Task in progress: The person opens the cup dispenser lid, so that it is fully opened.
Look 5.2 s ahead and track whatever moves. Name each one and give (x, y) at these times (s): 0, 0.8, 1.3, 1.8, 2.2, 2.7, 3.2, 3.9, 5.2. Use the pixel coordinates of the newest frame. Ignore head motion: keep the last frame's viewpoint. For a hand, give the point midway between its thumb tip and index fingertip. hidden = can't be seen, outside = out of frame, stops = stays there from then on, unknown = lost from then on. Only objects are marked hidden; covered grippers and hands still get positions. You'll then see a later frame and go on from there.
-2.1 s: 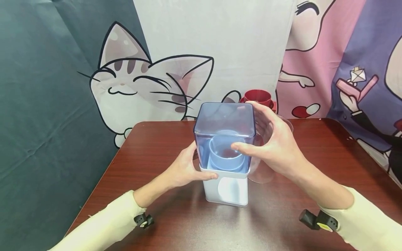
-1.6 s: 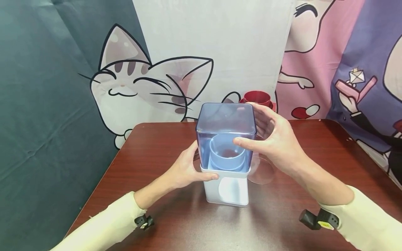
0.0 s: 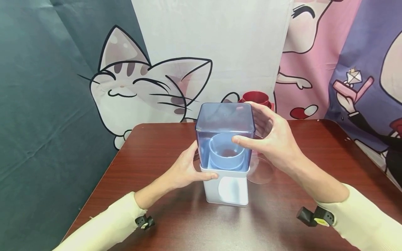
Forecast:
translucent blue square dispenser lid: (225, 135) (226, 135) (222, 133) (228, 125) (227, 121) (227, 120) (218, 135) (201, 161) (194, 164)
white cup dispenser base: (226, 176) (227, 175) (227, 175) (225, 173) (214, 166) (205, 155) (194, 141) (199, 126) (203, 124)
left hand: (215, 159) (215, 159) (216, 160) (214, 158) (203, 151) (192, 141) (181, 125) (188, 115) (195, 114)
right hand: (238, 121) (238, 121) (236, 119) (244, 111) (244, 108) (246, 106) (234, 121) (212, 149) (201, 154)

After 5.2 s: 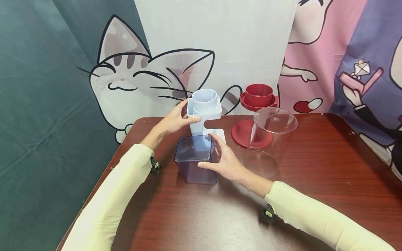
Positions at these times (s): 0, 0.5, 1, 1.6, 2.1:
left hand: (197, 108) (197, 107) (198, 106) (198, 108) (186, 115)
right hand: (203, 149) (207, 147) (209, 145) (211, 143) (226, 139)

